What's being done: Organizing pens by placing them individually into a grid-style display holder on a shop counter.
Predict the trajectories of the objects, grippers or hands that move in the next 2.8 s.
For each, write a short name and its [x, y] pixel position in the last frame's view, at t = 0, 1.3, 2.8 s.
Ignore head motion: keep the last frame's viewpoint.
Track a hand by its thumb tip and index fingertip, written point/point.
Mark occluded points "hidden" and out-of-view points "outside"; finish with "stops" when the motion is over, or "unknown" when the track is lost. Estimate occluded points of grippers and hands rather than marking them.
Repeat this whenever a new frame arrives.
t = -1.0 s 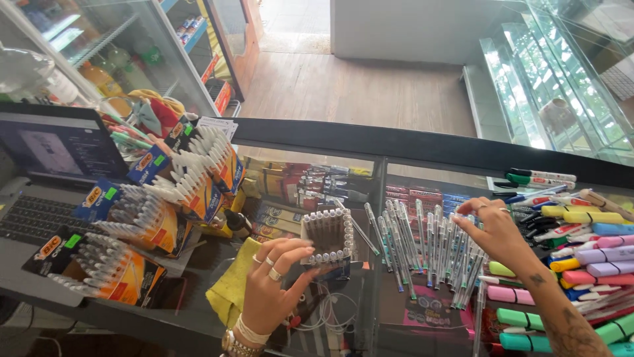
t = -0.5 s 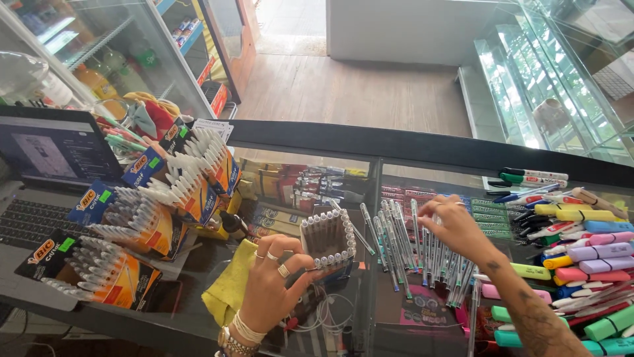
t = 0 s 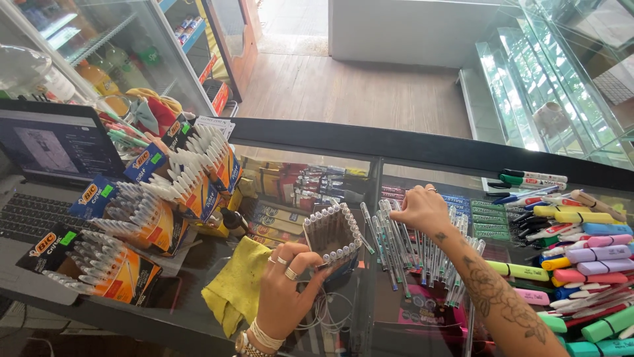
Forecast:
clear gel pen: [390, 226] [315, 266] hidden
left hand: [327, 266]/[319, 264] [331, 273]/[317, 249] [331, 283]/[294, 229]
right hand: [392, 215]/[409, 222] [328, 256]/[309, 258] [471, 263]/[470, 225]

